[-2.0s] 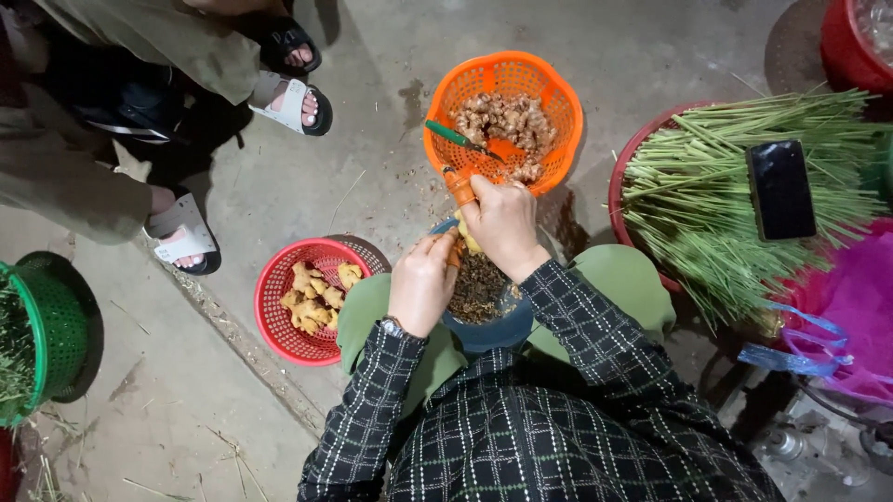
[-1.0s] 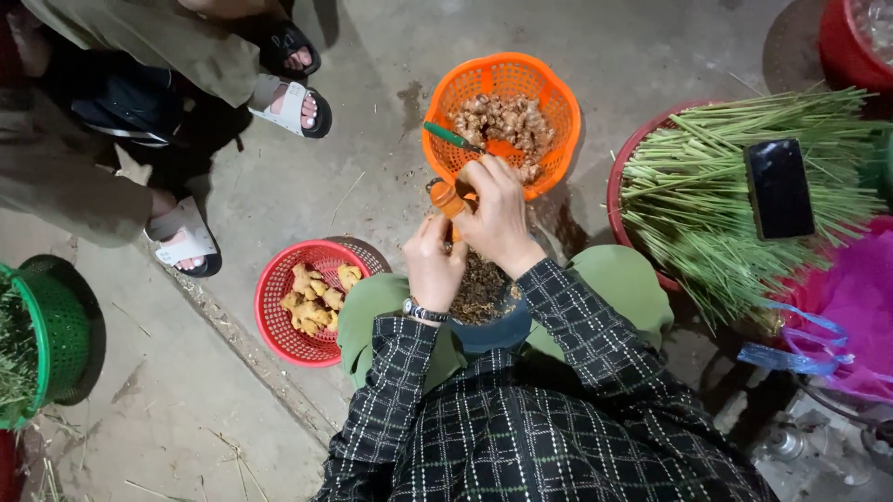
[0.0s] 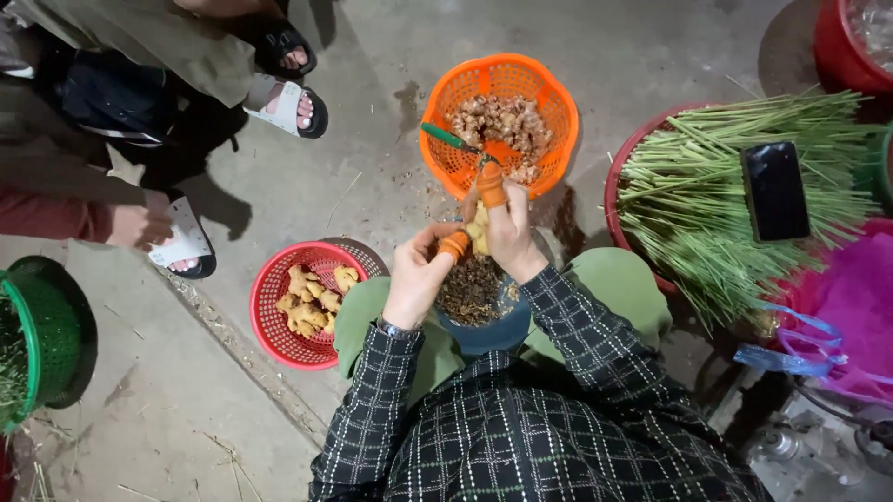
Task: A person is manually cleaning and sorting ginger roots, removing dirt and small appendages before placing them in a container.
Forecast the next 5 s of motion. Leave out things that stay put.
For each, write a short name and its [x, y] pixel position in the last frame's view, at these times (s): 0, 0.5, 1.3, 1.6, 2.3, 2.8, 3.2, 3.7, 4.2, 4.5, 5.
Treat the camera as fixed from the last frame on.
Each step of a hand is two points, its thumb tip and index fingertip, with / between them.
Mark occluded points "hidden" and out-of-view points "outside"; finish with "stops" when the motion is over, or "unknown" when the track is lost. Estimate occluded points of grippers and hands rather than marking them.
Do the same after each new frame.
knobby yellow ginger root: [479, 230] [481, 229] [472, 218] [424, 227] [407, 219] [409, 223] [417, 221] [424, 223] [413, 220] [417, 227] [420, 228]
left hand: [452, 251]/[465, 226] [463, 249]/[466, 226] [476, 256]/[459, 217] [424, 248]/[437, 250] [381, 216]/[414, 223] [386, 222]/[413, 225] [394, 222]/[421, 231] [402, 220]/[405, 211] [389, 219]/[411, 216] [391, 220]/[418, 218] [394, 229]/[409, 219]
right hand: [489, 179]/[469, 218] [488, 178]/[471, 215] [514, 165]/[476, 198] [450, 212]/[451, 212] [440, 229]/[430, 208] [442, 233]/[426, 208] [442, 239]/[422, 218] [444, 238]/[434, 228] [459, 221]/[441, 206] [453, 241]/[432, 216] [453, 235]/[435, 217]

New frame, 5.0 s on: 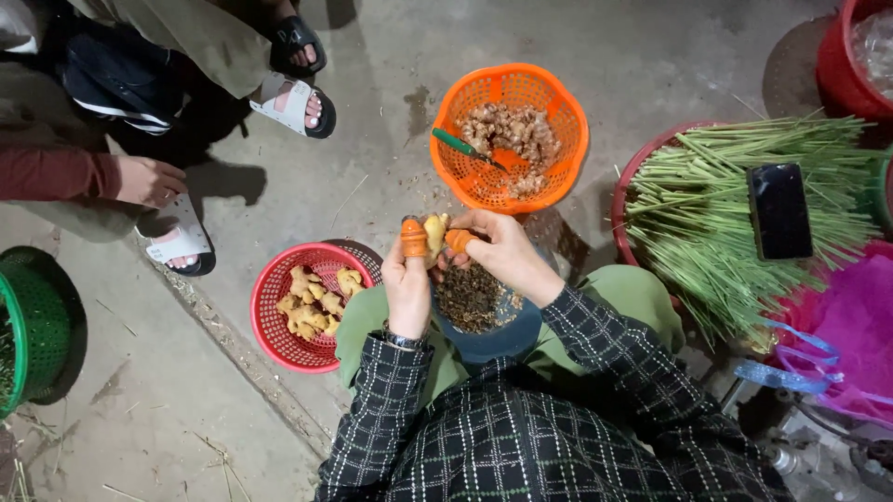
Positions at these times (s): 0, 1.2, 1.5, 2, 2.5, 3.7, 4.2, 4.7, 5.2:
knobby yellow ginger root: [434, 236] [431, 245] [437, 247] [445, 251] [445, 252] [444, 244] [428, 236] [436, 244] [438, 249]
left hand: [407, 235]/[422, 226] [411, 221]/[439, 240] [419, 228]/[438, 240] [421, 224]/[445, 258] [424, 222]/[446, 256] [416, 231]/[446, 227] [404, 217]/[428, 216] [408, 228]/[431, 236] [411, 227]/[428, 242]
right hand: [468, 244]/[449, 225] [465, 252]/[450, 227] [472, 252]/[455, 231] [482, 246]/[460, 226] [472, 258]/[454, 225] [459, 254]/[446, 226] [456, 260]/[439, 242] [446, 256]/[449, 227] [464, 267]/[445, 237]

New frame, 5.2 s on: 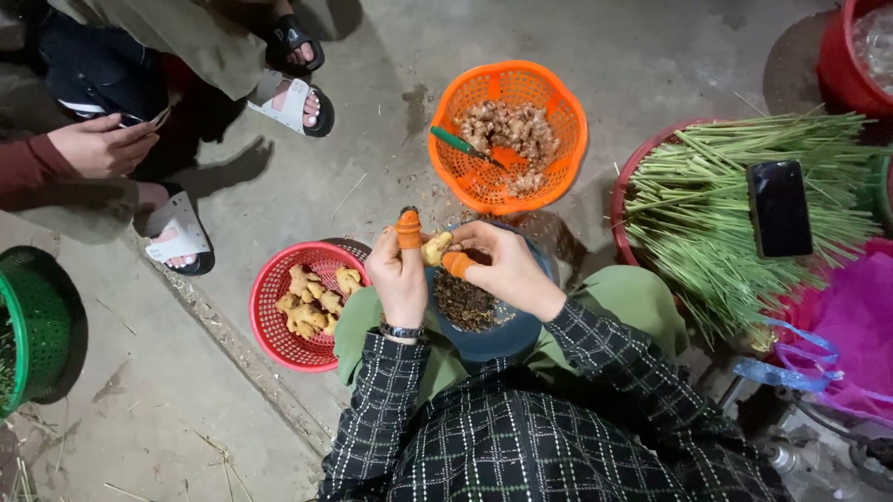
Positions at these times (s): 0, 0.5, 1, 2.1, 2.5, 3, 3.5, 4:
left hand: [410, 226]/[427, 241] [400, 227]/[418, 245] [400, 230]/[420, 243] [398, 225]/[411, 228] [403, 221]/[416, 237] [407, 225]/[418, 239] [405, 221]/[416, 235] [406, 219]/[411, 228]
right hand: [463, 266]/[444, 235] [463, 265]/[445, 233] [459, 250]/[446, 238] [453, 258]/[452, 225] [457, 262]/[454, 226] [468, 251]/[461, 223] [465, 257]/[460, 227] [459, 260]/[450, 233]

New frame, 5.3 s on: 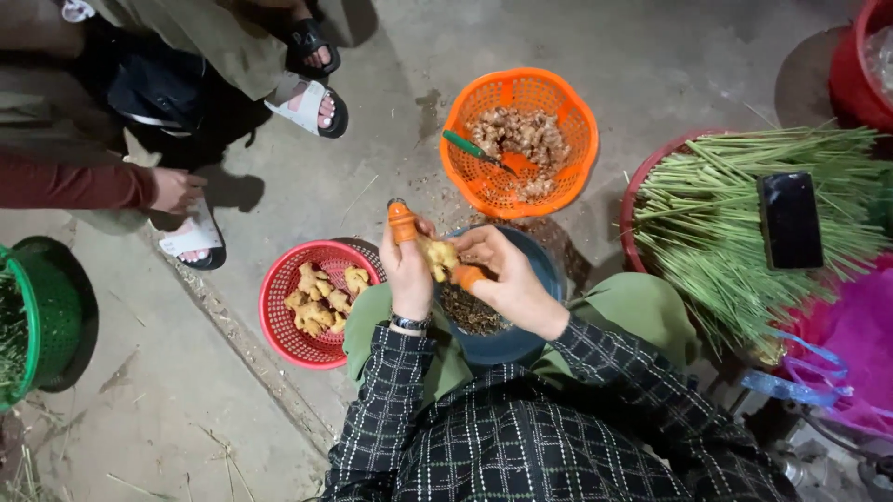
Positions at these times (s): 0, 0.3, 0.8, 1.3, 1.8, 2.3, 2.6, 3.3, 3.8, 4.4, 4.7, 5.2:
knobby yellow ginger root: [438, 255] [440, 256] [436, 256] [428, 253] [459, 244] [467, 241] [473, 248] [471, 247] [475, 249] stops
left hand: [399, 219]/[422, 229] [405, 221]/[427, 229] [397, 218]/[421, 229] [393, 210]/[415, 216] [430, 197]/[449, 200] [465, 269]/[464, 237] [461, 282]/[465, 248] [467, 274]/[477, 260] [464, 278]/[474, 259] [452, 277]/[461, 251] [451, 272]/[461, 257] [461, 275]/[460, 249]
right hand: [463, 280]/[455, 246] [457, 267]/[456, 236] [459, 276]/[452, 243] [476, 270]/[464, 240] [462, 224]/[443, 195] [483, 210]/[473, 208] [488, 207]/[463, 215] [495, 214]/[468, 215] [498, 208]/[471, 219] [493, 216]/[488, 208] [490, 225]/[479, 220] [490, 220]/[486, 213]

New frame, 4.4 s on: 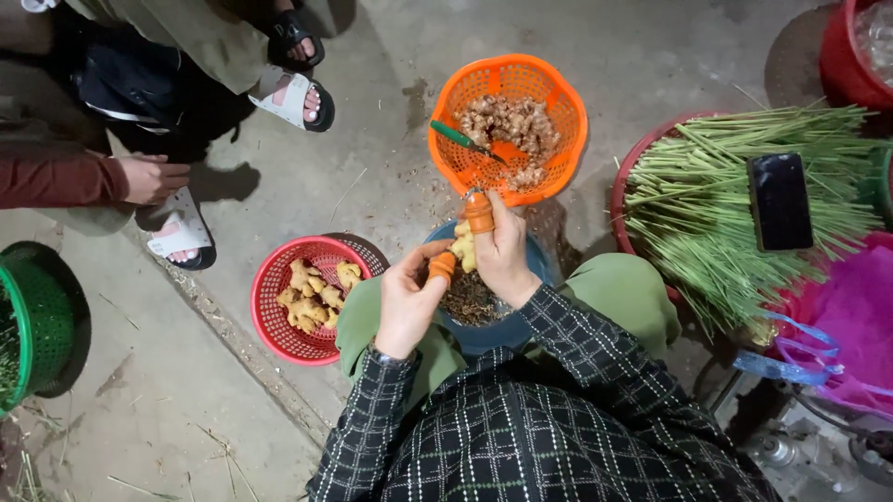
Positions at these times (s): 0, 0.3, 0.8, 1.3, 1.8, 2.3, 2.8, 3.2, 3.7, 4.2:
left hand: [442, 270]/[450, 243] [441, 265]/[451, 249] [450, 267]/[449, 241] [449, 286]/[453, 243] [449, 280]/[451, 251] [451, 272]/[451, 242] [449, 267]/[448, 221] [444, 266]/[461, 242] [436, 257]/[441, 236] [444, 263]/[439, 230]
right hand: [481, 206]/[476, 199] [478, 215]/[468, 211] [479, 210]/[475, 204] [484, 200]/[475, 192] [476, 211]/[467, 204] [481, 198]/[466, 206] [475, 199]/[469, 212] [466, 205]/[460, 219] [471, 212]/[454, 216] [468, 223]/[458, 221]

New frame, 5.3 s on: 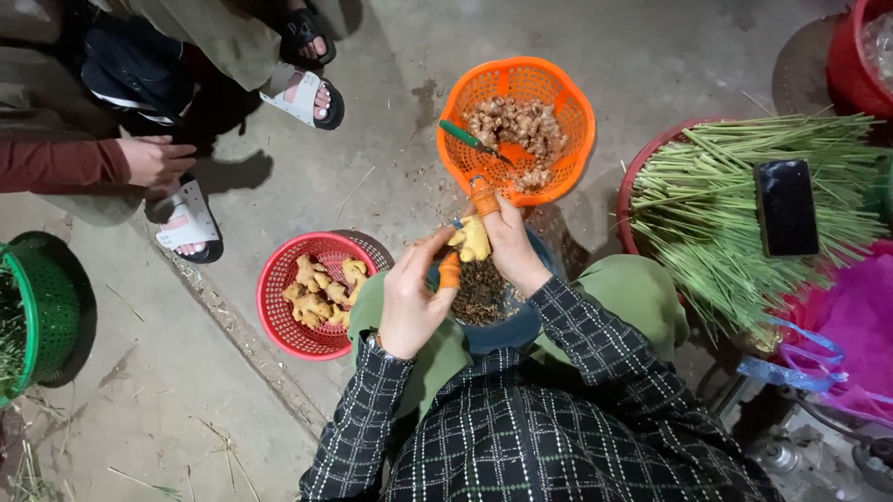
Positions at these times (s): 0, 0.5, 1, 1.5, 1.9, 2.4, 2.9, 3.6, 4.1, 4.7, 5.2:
knobby yellow ginger root: [472, 238] [472, 242] [461, 225] [462, 227] [459, 229] [456, 232] [455, 234] [455, 241] stops
left hand: [449, 264]/[452, 232] [447, 260]/[453, 235] [435, 251]/[445, 225] [437, 257]/[444, 228] [432, 258]/[441, 229] [440, 258]/[445, 235] [449, 261]/[442, 237] [438, 266]/[445, 239] [431, 253]/[439, 227] [435, 260]/[440, 226] [429, 251]/[428, 224]
right hand: [484, 194]/[469, 214] [479, 194]/[466, 215] [470, 213]/[473, 251] [480, 199]/[477, 246] [476, 198]/[478, 248] [472, 206]/[476, 244] [471, 207]/[471, 234] [468, 213]/[477, 242] [467, 208]/[472, 233] [460, 212]/[475, 241] [450, 225]/[452, 241]

